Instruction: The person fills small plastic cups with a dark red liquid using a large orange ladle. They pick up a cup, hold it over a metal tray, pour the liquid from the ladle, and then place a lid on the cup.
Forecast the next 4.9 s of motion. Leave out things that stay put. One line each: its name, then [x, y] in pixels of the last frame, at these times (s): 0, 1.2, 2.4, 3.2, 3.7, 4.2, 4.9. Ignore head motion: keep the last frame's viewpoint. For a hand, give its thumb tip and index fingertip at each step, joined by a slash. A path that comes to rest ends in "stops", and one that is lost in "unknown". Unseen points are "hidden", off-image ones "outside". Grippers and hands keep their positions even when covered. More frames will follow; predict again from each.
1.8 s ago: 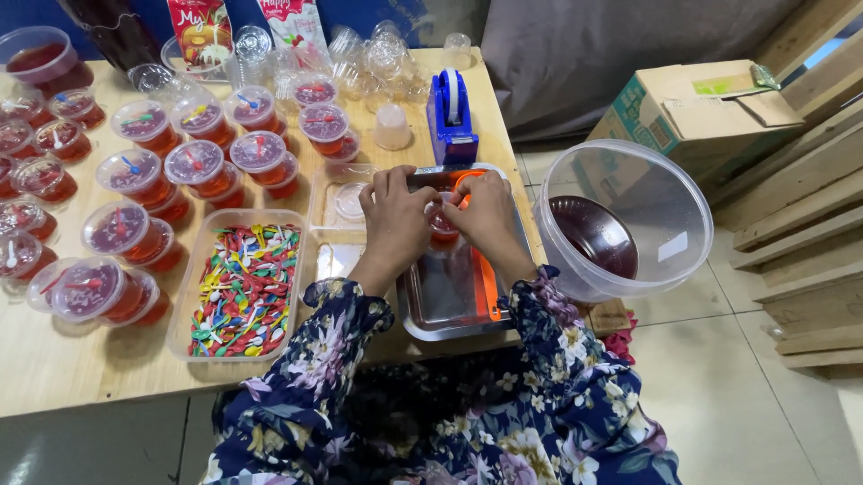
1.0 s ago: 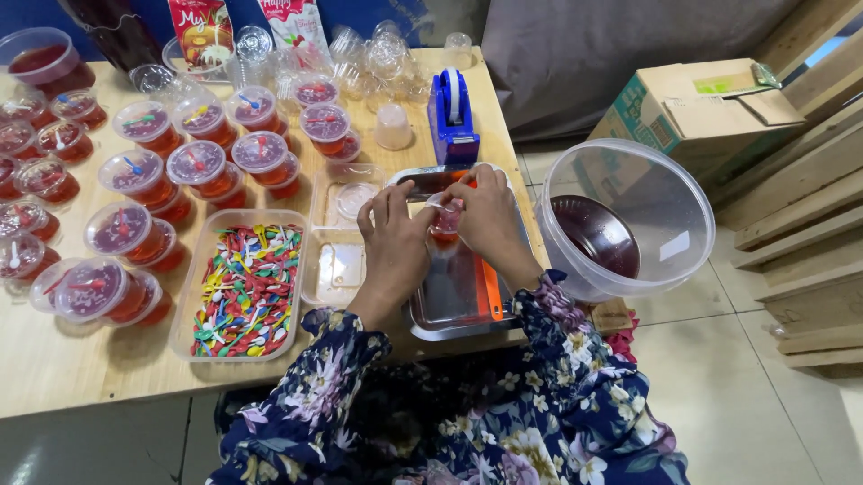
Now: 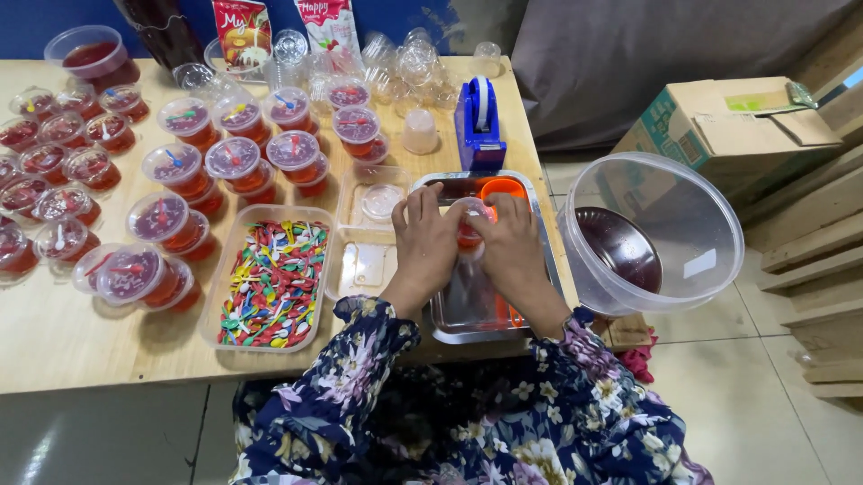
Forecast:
lidded cup of red liquid with white spoon: [469, 224] [471, 224] [425, 193] [22, 225] [63, 254] [76, 259] [74, 263]
left hand: [449, 229]/[465, 210] [442, 228]/[460, 210] [403, 226]/[391, 175] outside [32, 297]/[12, 264] [56, 293]/[30, 264] [111, 198]/[69, 149]
right hand: [491, 239]/[471, 224] [477, 237]/[473, 225] [451, 176]/[446, 163] [57, 194]/[47, 208] [76, 233]/[77, 230] [83, 231]/[86, 224] [293, 114]/[291, 107]

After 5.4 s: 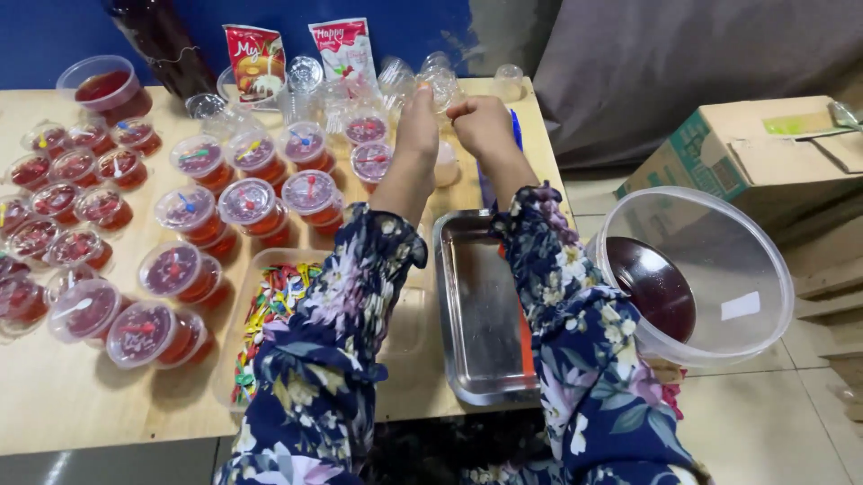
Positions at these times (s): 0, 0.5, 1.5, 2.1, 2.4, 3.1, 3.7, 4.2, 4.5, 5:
small clear plastic cup: [445, 164] hidden hidden [527, 180] [500, 262] [487, 251] [493, 256] stops
large orange ladle: [520, 321] [520, 321] [520, 321] [520, 321] [520, 321] [527, 274] [644, 240] [626, 254] [629, 247] [629, 254]
left hand: [423, 91]/[427, 89] [437, 115]/[428, 148] [447, 97]/[457, 116] [514, 156]/[505, 133] [510, 263]/[486, 242] [501, 269]/[464, 215] [509, 277]/[469, 219] stops
right hand: [462, 124]/[445, 117] [463, 135]/[458, 140] [470, 121]/[470, 128] [539, 191]/[549, 180] [526, 278]/[526, 269] [535, 304]/[530, 302] [647, 247]/[650, 243] [622, 264]/[622, 257] [616, 271]/[619, 264] [627, 265]/[629, 258]

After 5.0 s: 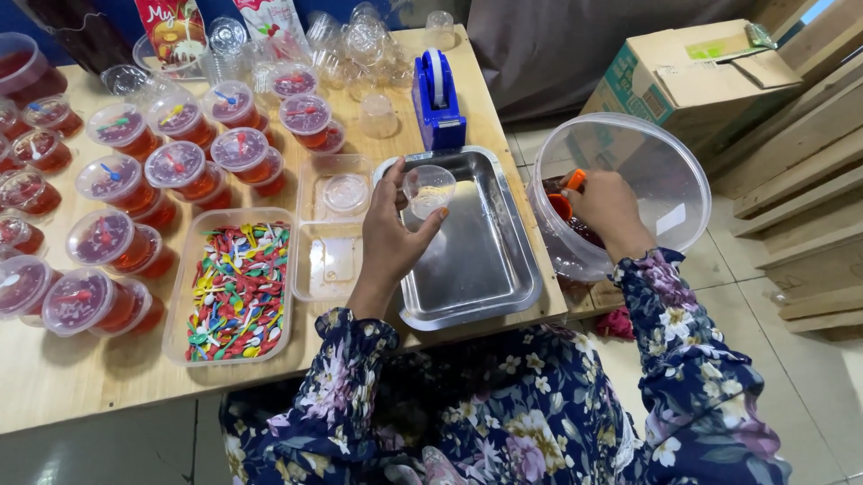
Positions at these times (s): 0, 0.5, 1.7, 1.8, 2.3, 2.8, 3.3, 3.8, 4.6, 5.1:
large orange ladle: [570, 190] [566, 184] [569, 179] [571, 183] [585, 175] [647, 151] [583, 129] [489, 166] [613, 140] [568, 174]
right hand: [566, 197]/[568, 191] [555, 201]/[561, 199] [564, 180]/[567, 173] [566, 185]/[571, 176] [580, 174]/[582, 176] [684, 131]/[680, 135] [621, 104]/[617, 107] [509, 163]/[506, 158] [637, 119]/[631, 128] [563, 172]/[575, 180]

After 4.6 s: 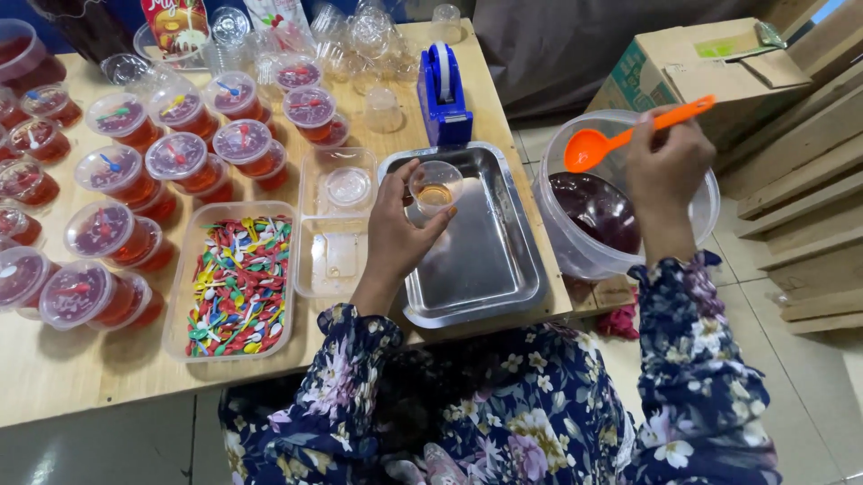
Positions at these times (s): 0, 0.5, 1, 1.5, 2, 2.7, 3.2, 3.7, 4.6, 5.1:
large orange ladle: [624, 137] [575, 172] [613, 158] [631, 157] [641, 158] [658, 140] [549, 140] [488, 179] [623, 153] [577, 180]
right hand: [647, 116]/[641, 126] [569, 170]/[580, 178] [637, 133]/[634, 139] [679, 130]/[667, 138] [690, 134]/[675, 142] [720, 118]/[704, 130] [599, 108]/[582, 118] [501, 186]/[500, 181] [654, 126]/[646, 143] [573, 180]/[576, 176]

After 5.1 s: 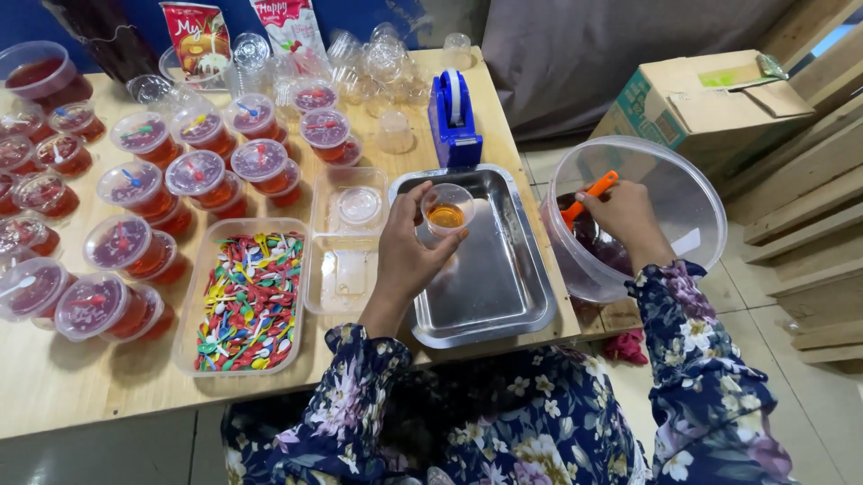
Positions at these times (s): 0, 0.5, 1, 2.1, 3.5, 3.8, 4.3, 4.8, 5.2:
large orange ladle: [584, 201] [594, 193] [591, 201] [597, 194] [643, 180] [662, 169] [587, 149] [509, 186] [531, 178]
right hand: [580, 201]/[583, 197] [599, 179]/[598, 188] [581, 203]/[587, 205] [601, 174]/[600, 188] [698, 149]/[673, 165] [730, 143]/[702, 159] [642, 105]/[620, 134] [527, 178]/[521, 181] [579, 154]/[558, 165]

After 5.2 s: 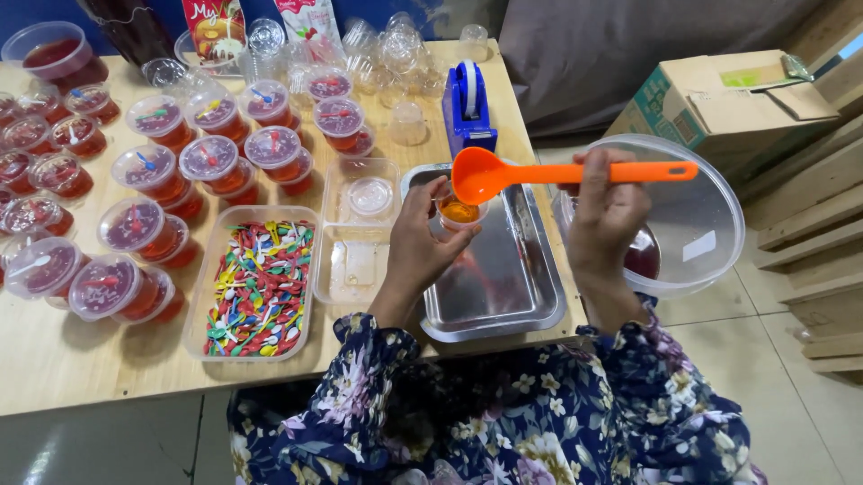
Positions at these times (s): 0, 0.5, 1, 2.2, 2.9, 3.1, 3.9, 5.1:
large orange ladle: [549, 174] [645, 183] [604, 204] [608, 194] [656, 177] [660, 176] [674, 177] [524, 192]
right hand: [600, 150]/[576, 161] [674, 141]/[665, 167] [596, 194]/[610, 210] [611, 176]/[611, 195] [707, 146]/[682, 161] [716, 148]/[688, 162] [740, 145]/[711, 163] [540, 191]/[539, 193]

